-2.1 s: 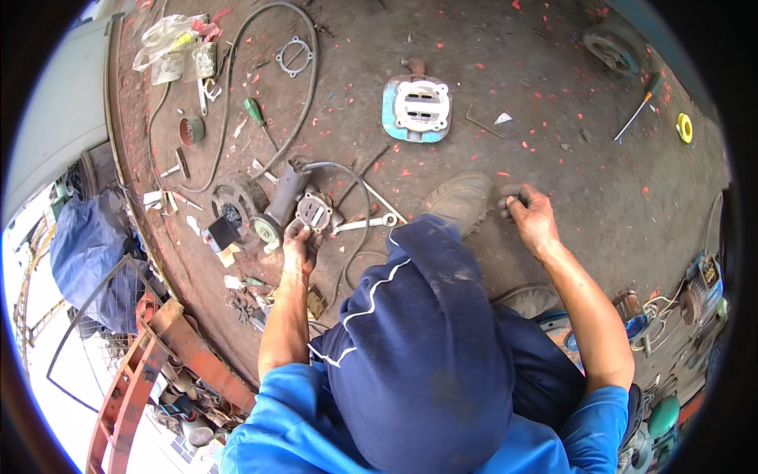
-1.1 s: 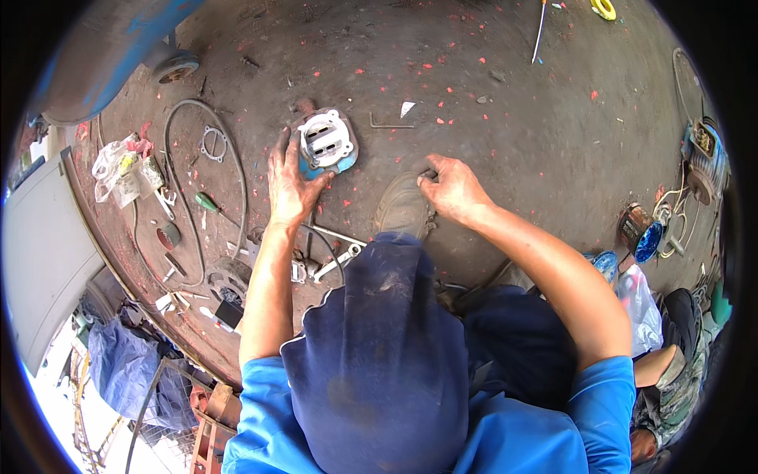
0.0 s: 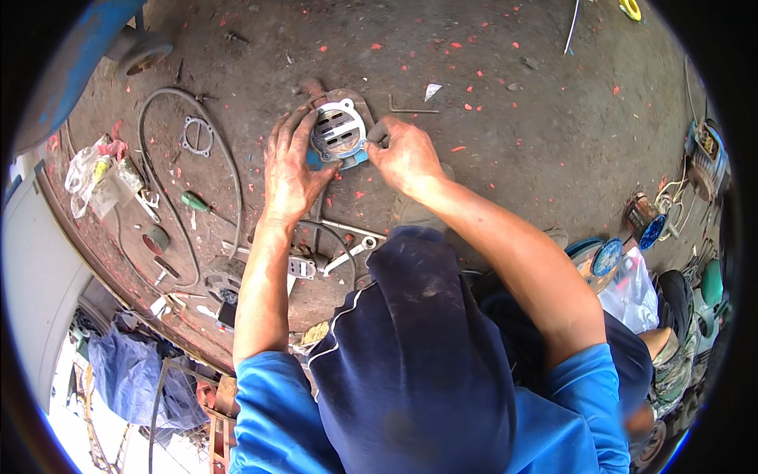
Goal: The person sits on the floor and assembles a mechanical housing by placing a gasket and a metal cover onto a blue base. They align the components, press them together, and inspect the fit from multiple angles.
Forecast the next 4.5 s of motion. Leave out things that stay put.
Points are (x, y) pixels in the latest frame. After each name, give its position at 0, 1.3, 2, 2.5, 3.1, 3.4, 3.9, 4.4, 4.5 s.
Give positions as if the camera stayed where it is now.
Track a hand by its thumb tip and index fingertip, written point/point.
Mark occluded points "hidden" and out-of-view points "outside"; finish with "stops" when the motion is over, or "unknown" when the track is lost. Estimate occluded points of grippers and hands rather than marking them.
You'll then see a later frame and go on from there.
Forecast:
silver ring gasket with crossbar: (338, 130) (287, 129) (286, 129) (286, 129) (287, 130) (286, 132) (269, 104) (382, 31) (413, 45)
thin metal reed strip: (335, 123) (336, 132) (335, 132) (334, 133) (330, 132) (416, 115) (610, 120) (650, 246) (655, 249)
left hand: (332, 165)/(314, 111) (315, 152)/(271, 119) (314, 153)/(270, 122) (314, 156)/(271, 124) (314, 158)/(273, 126) (313, 157)/(269, 128) (293, 123)/(259, 85) (392, 79)/(361, 4) (409, 87)/(383, 14)
right hand: (366, 148)/(376, 137) (363, 128)/(362, 119) (353, 125)/(354, 120) (355, 126)/(349, 116) (353, 136)/(350, 124) (343, 125)/(342, 118) (614, 124)/(611, 109) (648, 244)/(650, 239) (650, 244)/(650, 239)

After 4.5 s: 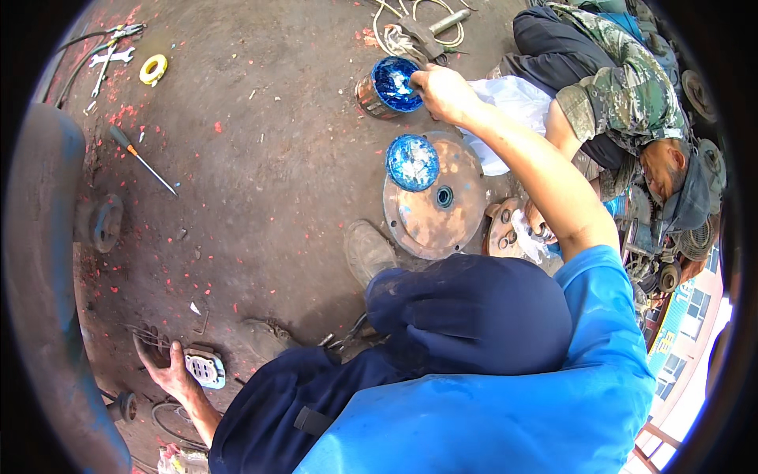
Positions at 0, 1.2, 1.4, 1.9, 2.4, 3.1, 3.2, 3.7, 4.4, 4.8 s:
silver ring gasket with crossbar: (149, 338) (175, 350) (174, 367) (207, 416) (211, 393) (213, 389) (213, 388) (215, 385) (214, 386) (211, 392)
thin metal reed strip: (410, 85) (400, 88) (319, 137) (205, 368) (197, 369) (200, 366) (200, 367) (200, 365) (198, 348) (198, 364)
left hand: (169, 350)/(135, 339) (192, 350)/(154, 342) (193, 364)/(156, 361) (214, 410)/(204, 413) (223, 390)/(201, 390) (229, 387)/(200, 388) (229, 387)/(200, 387) (231, 384)/(201, 385) (230, 385)/(202, 386) (224, 391)/(199, 387)
right hand: (409, 89)/(406, 84) (408, 79)/(407, 81) (325, 123)/(333, 124) (207, 363)/(202, 355) (197, 365)/(190, 358) (198, 362)/(192, 353) (198, 362)/(192, 352) (198, 360)/(195, 350) (195, 342)/(196, 334) (195, 359)/(193, 350)

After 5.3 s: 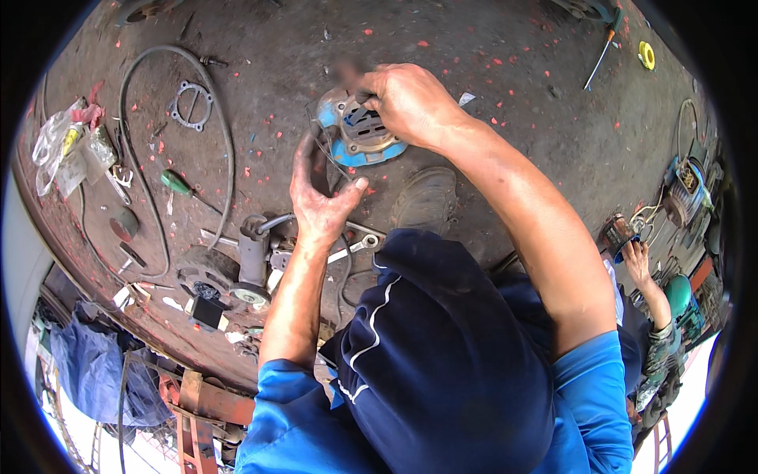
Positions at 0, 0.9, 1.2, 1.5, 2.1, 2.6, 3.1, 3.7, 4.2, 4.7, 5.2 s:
silver ring gasket with crossbar: (334, 154) (329, 154) (329, 152) (314, 148) (318, 148) (327, 147) (340, 152) (350, 148) (354, 148) (374, 149) (373, 147)
left hand: (366, 181)/(316, 127) (367, 180)/(314, 125) (366, 181)/(314, 125) (354, 178)/(305, 128) (352, 179)/(306, 127) (361, 174)/(312, 124) (372, 181)/(318, 123) (374, 182)/(327, 121) (373, 182)/(332, 119) (376, 179)/(352, 116) (375, 179)/(354, 114)
right hand: (371, 106)/(366, 94) (363, 86)/(352, 75) (373, 121)/(370, 111) (367, 156)/(366, 146) (372, 144)/(380, 132) (383, 112)/(387, 101) (374, 112)/(381, 94) (376, 114)/(375, 96) (379, 114)/(382, 101) (402, 124)/(420, 102) (389, 118)/(417, 98)

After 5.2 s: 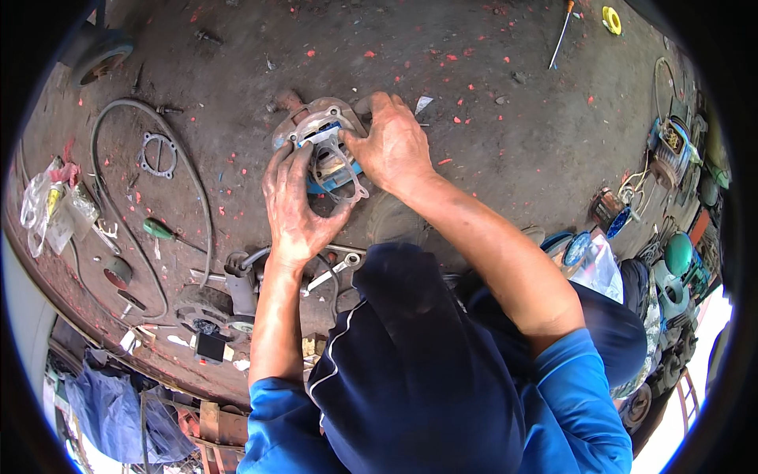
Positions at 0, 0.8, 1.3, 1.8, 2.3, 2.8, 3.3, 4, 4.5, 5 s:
silver ring gasket with crossbar: (335, 171) (334, 162) (339, 172) (344, 171) (329, 175) (301, 175) (300, 177) (295, 177) (297, 176) (301, 173)
left hand: (343, 201)/(310, 142) (348, 193)/(308, 141) (350, 200)/(312, 146) (347, 200)/(313, 146) (343, 201)/(298, 150) (337, 204)/(279, 149) (338, 203)/(279, 147) (334, 205)/(280, 150) (333, 204)/(278, 151) (326, 201)/(275, 149)
right hand: (347, 138)/(373, 111) (341, 133)/(363, 109) (342, 130)/(361, 112) (345, 129)/(364, 111) (346, 132)/(363, 114) (316, 144)/(356, 102) (319, 143)/(357, 103) (330, 135)/(360, 102) (335, 131)/(358, 104) (370, 127)/(381, 102)

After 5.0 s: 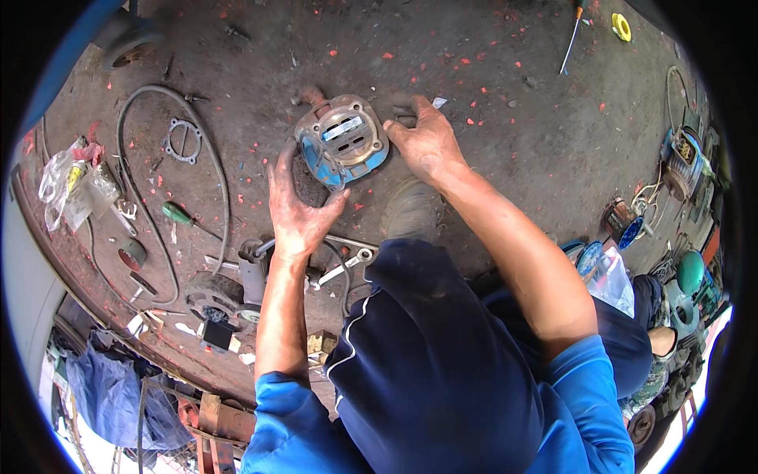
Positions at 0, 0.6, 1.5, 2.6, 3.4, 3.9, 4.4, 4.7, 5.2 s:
silver ring gasket with crossbar: (319, 165) (347, 135) (344, 134) (345, 134) (343, 134) (358, 122) (345, 135) stops
left hand: (341, 193)/(295, 140) (343, 174)/(318, 120) (338, 168)/(317, 111) stops
right hand: (386, 124)/(397, 102) (383, 155)/(387, 128) (378, 157)/(387, 135) (379, 159)/(385, 139) (379, 156)/(386, 136) (390, 147)/(398, 128) (379, 159)/(385, 142) stops

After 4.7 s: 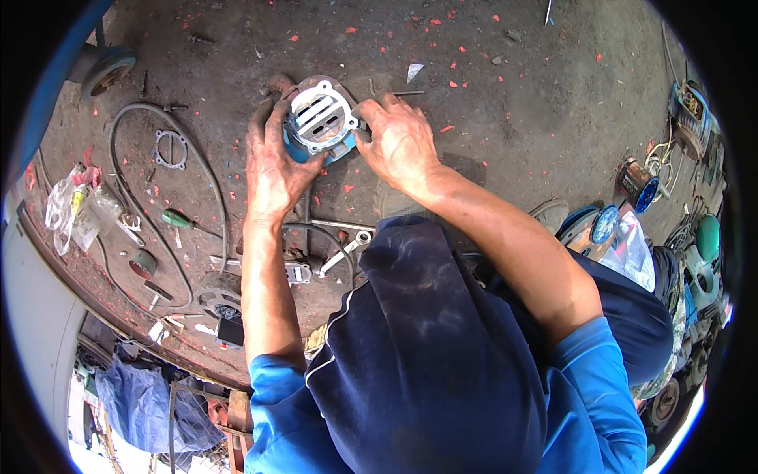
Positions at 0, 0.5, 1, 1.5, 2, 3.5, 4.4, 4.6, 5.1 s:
left hand: (320, 154)/(291, 97) (318, 155)/(288, 96) (322, 154)/(288, 99) (326, 169)/(299, 154) (328, 158)/(307, 153) (330, 157)/(308, 148) (328, 159)/(309, 151) (327, 160)/(309, 153) (323, 163)/(304, 156)

